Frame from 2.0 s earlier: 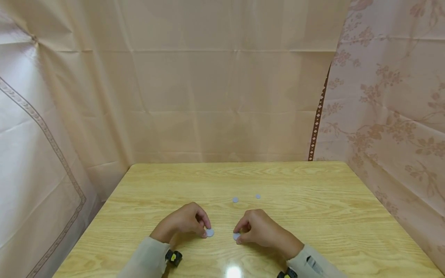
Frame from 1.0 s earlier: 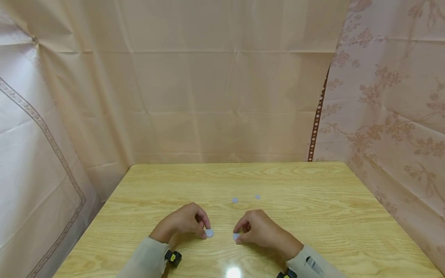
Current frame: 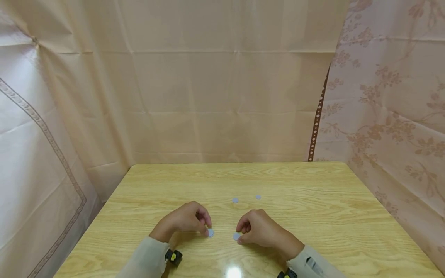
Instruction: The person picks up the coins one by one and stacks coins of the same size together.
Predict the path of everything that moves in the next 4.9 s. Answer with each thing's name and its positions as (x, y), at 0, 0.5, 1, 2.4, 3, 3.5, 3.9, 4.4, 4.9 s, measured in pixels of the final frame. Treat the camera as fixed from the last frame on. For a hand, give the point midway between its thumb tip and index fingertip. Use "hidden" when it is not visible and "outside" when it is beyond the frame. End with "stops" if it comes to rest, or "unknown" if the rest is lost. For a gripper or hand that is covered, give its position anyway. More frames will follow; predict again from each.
medium silver coin: (235, 201) (235, 201) (235, 201) (236, 201) (237, 202) (236, 201) (235, 200) (229, 198) (226, 202)
left hand: (210, 230) (217, 218) (229, 203) (237, 203) (236, 204) (235, 203) (235, 202) (229, 200) (227, 203)

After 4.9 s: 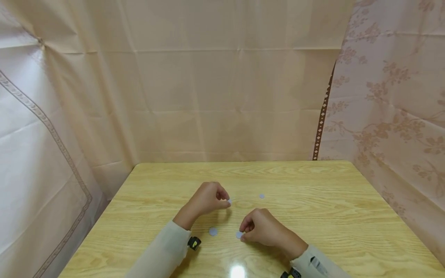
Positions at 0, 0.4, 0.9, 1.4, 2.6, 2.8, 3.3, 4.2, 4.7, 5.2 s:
medium silver coin: (229, 202) (230, 207) (231, 217) (233, 226) (239, 232) stops
left hand: (230, 203) (231, 208) (231, 219) (233, 228) (237, 236) (234, 234) (234, 234) (237, 235) stops
right hand: (241, 237) (241, 236) (242, 236) (241, 236) (242, 236) (242, 236) (242, 235) (244, 231) (252, 221) (260, 222)

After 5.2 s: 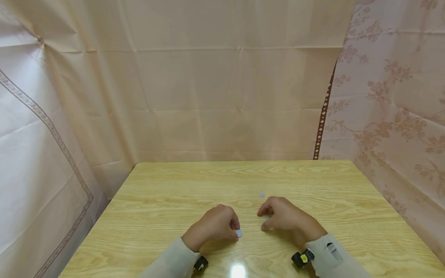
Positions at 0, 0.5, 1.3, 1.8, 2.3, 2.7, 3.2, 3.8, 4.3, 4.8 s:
small silver coin: hidden (268, 219) (268, 220) (266, 222) (267, 224) (265, 227) (264, 233) stops
left hand: (238, 236) (238, 236) (239, 236) (239, 236) (239, 236) (239, 236) (239, 236) (238, 236) (238, 236) (246, 223)
right hand: (260, 221) (267, 221) (268, 222) (266, 224) (266, 226) (264, 230) (264, 236) stops

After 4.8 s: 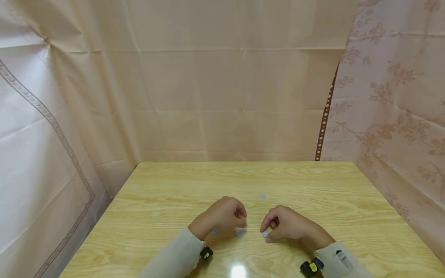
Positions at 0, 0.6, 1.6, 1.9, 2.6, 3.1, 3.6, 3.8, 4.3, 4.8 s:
small silver coin: (264, 195) (264, 195) (264, 196) (264, 197) (264, 197) (264, 197) (259, 197) (259, 200) (261, 211) (263, 220)
left hand: (247, 223) (257, 203) (265, 199) (265, 200) (263, 200) (264, 199) (259, 198) (259, 201) (261, 213) (262, 222)

